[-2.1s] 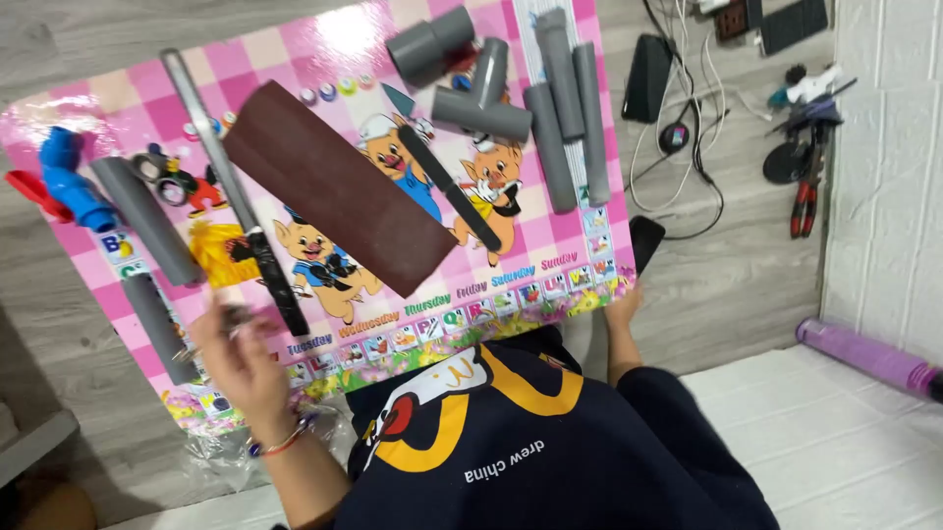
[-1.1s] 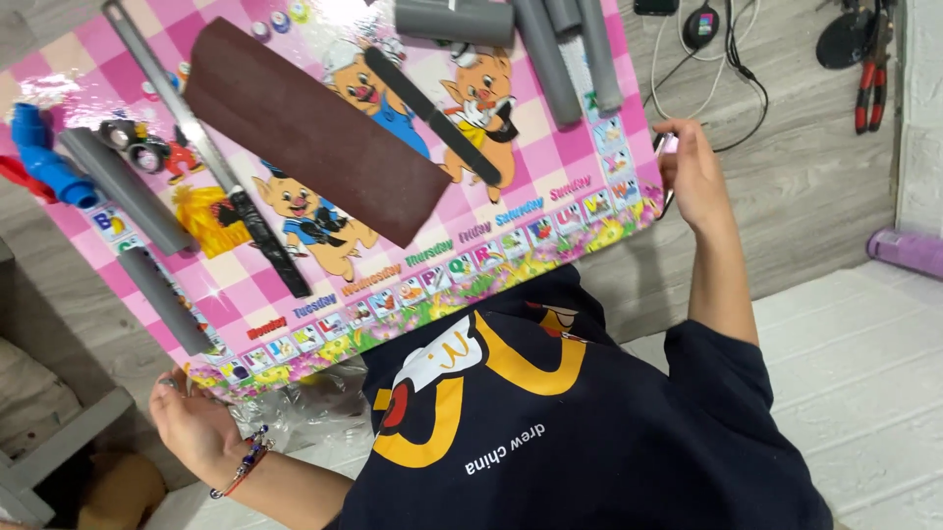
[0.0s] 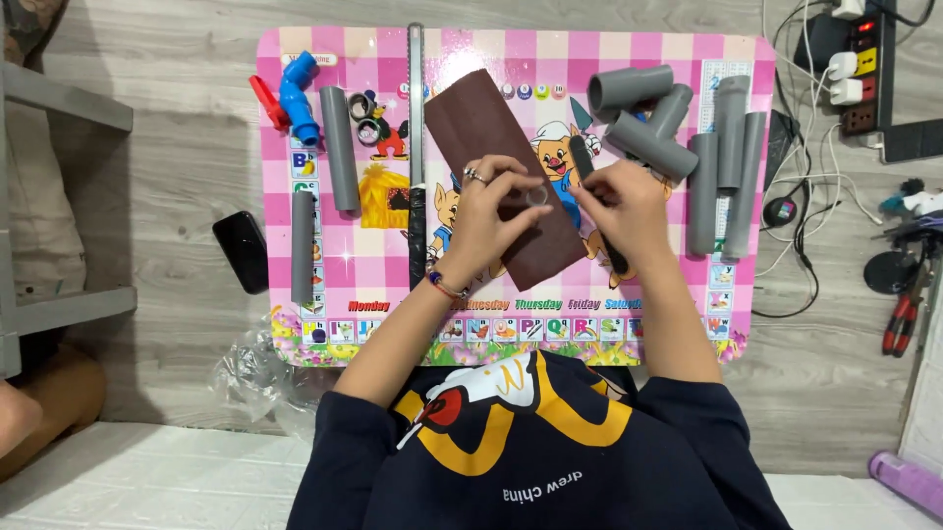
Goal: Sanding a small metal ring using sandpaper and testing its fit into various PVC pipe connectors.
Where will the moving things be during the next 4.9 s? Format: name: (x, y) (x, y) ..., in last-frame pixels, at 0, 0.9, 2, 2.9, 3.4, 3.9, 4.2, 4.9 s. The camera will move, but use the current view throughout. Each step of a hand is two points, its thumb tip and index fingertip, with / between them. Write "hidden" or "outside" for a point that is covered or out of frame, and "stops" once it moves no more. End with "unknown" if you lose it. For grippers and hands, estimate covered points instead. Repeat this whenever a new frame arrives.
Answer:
small gray ring: (536, 196) (525, 171) (522, 188) hidden hidden hidden (526, 201) (545, 247)
black nail file: (598, 205) (595, 177) (603, 183) (595, 178) stops
left hand: (551, 211)/(538, 187) (523, 186)/(522, 157) (518, 203)/(517, 171) unknown
right hand: (573, 191)/(587, 186) (579, 174)/(589, 162) (578, 185)/(591, 172) (627, 84)/(663, 49) (634, 68)/(680, 32) (637, 63)/(699, 17) (569, 228)/(566, 188) (549, 240)/(551, 232)

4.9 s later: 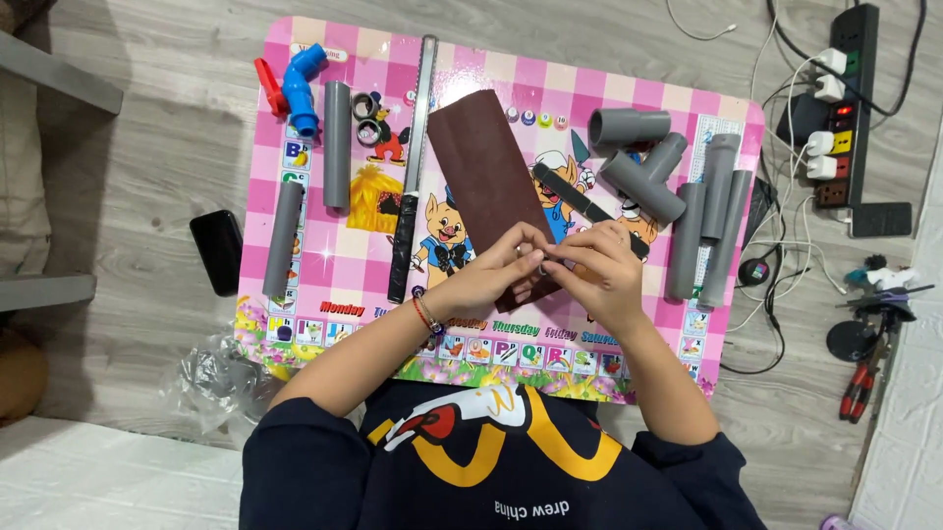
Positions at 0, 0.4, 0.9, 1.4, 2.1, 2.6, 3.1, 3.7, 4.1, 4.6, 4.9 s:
small gray ring: (541, 264) (551, 253) (550, 255) (543, 245) (546, 252) (548, 252) (548, 251) (551, 255) stops
left hand: (534, 255)/(546, 249) (544, 258)/(552, 251) (542, 265)/(550, 245) (538, 256)/(539, 230) (543, 262)/(544, 238) (544, 262)/(547, 238) (544, 263)/(547, 235) (542, 262)/(549, 239) stops
right hand: (545, 258)/(549, 249) (557, 243)/(555, 242) (559, 241)/(554, 242) (554, 255)/(550, 248) (553, 258)/(554, 257) (563, 252)/(563, 253) (557, 257)/(552, 255) (555, 257)/(557, 254) (552, 261)/(557, 252) (574, 243)/(567, 244) (558, 249)/(562, 244)

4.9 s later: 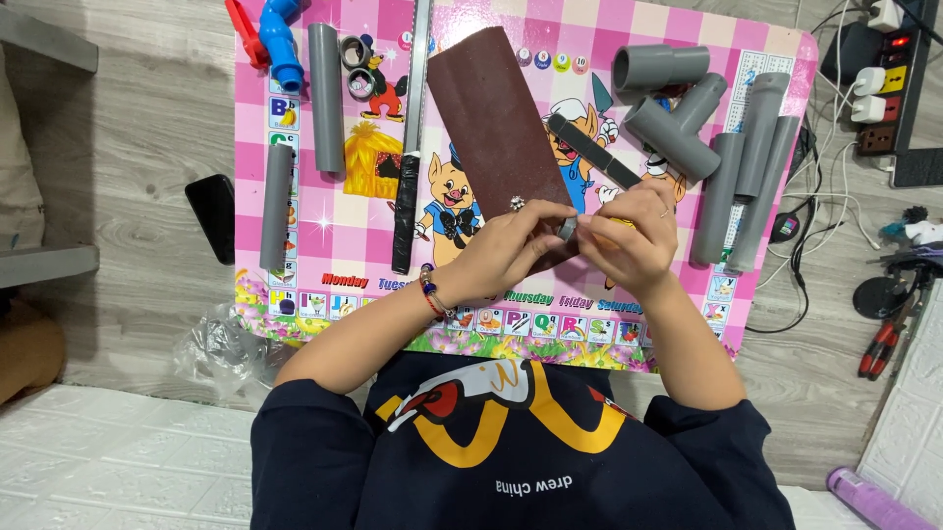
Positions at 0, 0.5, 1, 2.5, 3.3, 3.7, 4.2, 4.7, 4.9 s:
right hand: (573, 219)/(578, 215) (571, 232)/(580, 228) (573, 223)/(580, 229) (569, 234)/(569, 236) (570, 235)/(570, 234) (568, 231)/(572, 233) (568, 234)/(570, 236) (593, 210)/(591, 215) (600, 211)/(590, 223)

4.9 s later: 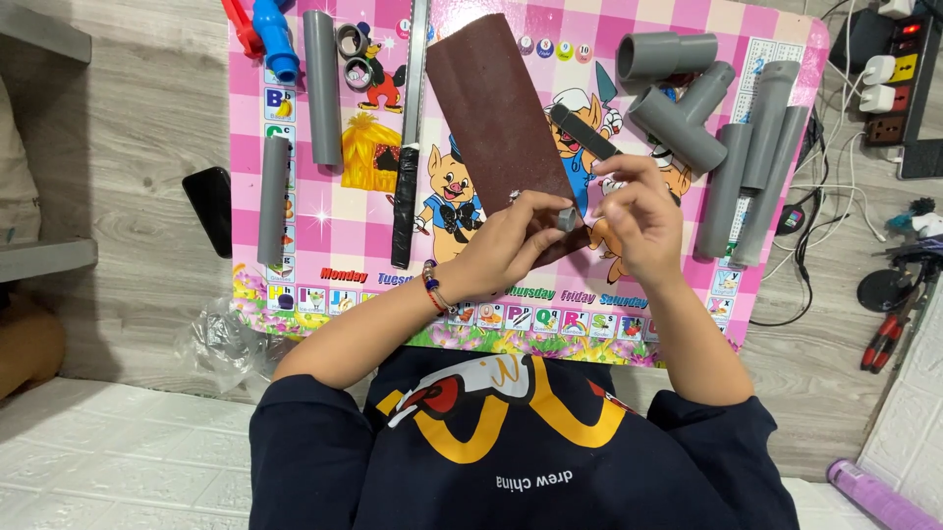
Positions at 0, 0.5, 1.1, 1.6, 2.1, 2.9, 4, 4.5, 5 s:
right hand: (604, 205)/(594, 217) (573, 229)/(573, 231) (569, 229)/(570, 231) (599, 214)/(592, 215) (573, 235)/(574, 235) (584, 224)/(581, 225) (571, 220)/(574, 227) (577, 223)/(577, 232) (610, 206)/(608, 215)

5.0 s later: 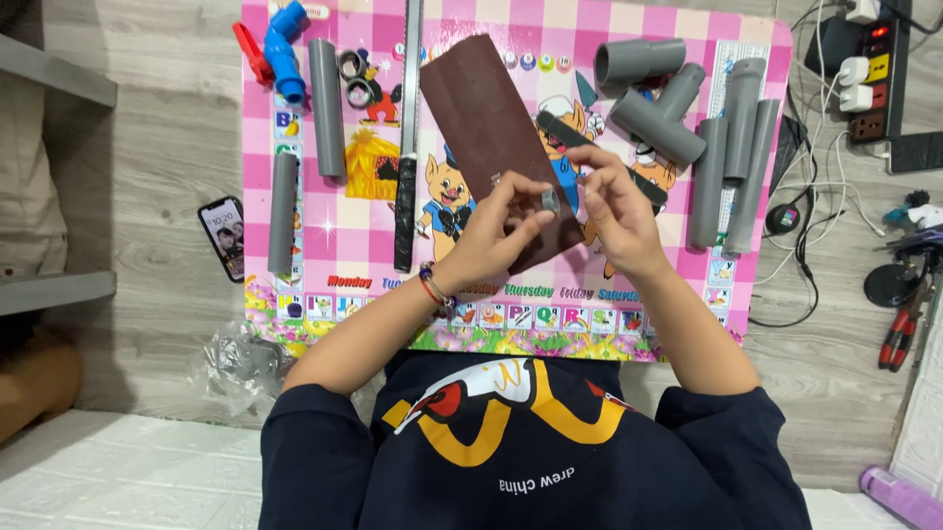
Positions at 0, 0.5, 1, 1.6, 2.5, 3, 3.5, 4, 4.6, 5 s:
small gray ring: (550, 200) (554, 202) (553, 204) (552, 203) (549, 200) (526, 174) (524, 171) (522, 167) (512, 159) (490, 144)
left hand: (547, 215)/(545, 189) (552, 217)/(549, 195) (551, 211)/(551, 199) (551, 220)/(545, 199) (548, 213)/(544, 190) (530, 187)/(521, 170) (528, 183)/(520, 168) (525, 179)/(517, 166) (514, 166)/(510, 161) (484, 143)/(487, 149)
right hand: (587, 193)/(586, 202) (556, 210)/(563, 205) (556, 211)/(559, 212) (568, 202)/(566, 214) (588, 161)/(602, 164) (603, 170)/(593, 196) (587, 170)/(575, 195) (584, 193)/(562, 201) (595, 170)/(584, 191) (583, 177)/(573, 202)

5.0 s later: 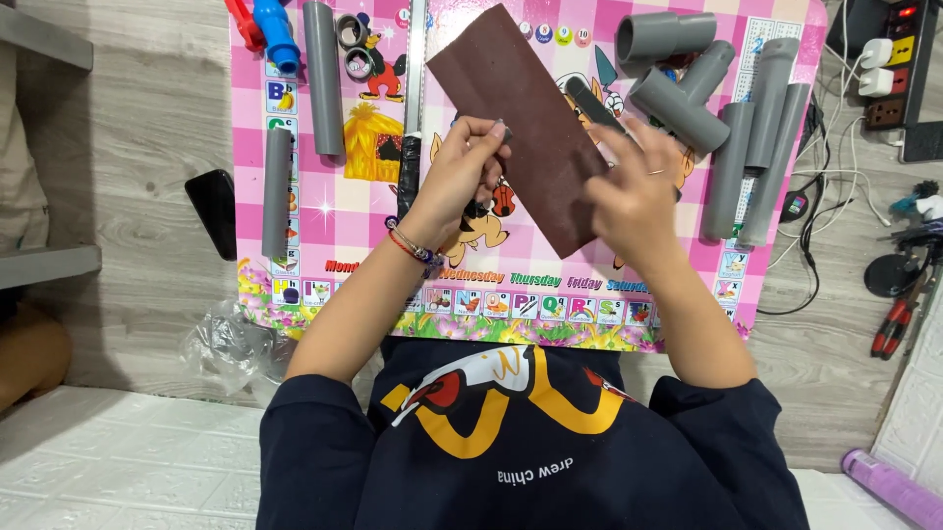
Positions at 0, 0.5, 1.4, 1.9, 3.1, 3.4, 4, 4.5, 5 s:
small gray ring: (502, 128) (510, 135) (539, 166) (568, 192) (568, 200) stops
brown sandpaper sheet: (526, 130) (525, 131) (509, 141) stops
left hand: (496, 127)/(498, 132) (504, 136)/(505, 138) (536, 175)/(531, 163) (560, 205)/(566, 176) (562, 214)/(568, 186) stops
right hand: (602, 169)/(589, 195) (593, 174)/(563, 193) (591, 188)/(562, 207) (576, 200)/(569, 203) (598, 191)/(595, 194) (607, 194)/(600, 195) (570, 205)/(574, 203) (573, 207)/(577, 210) (607, 181)/(605, 189)

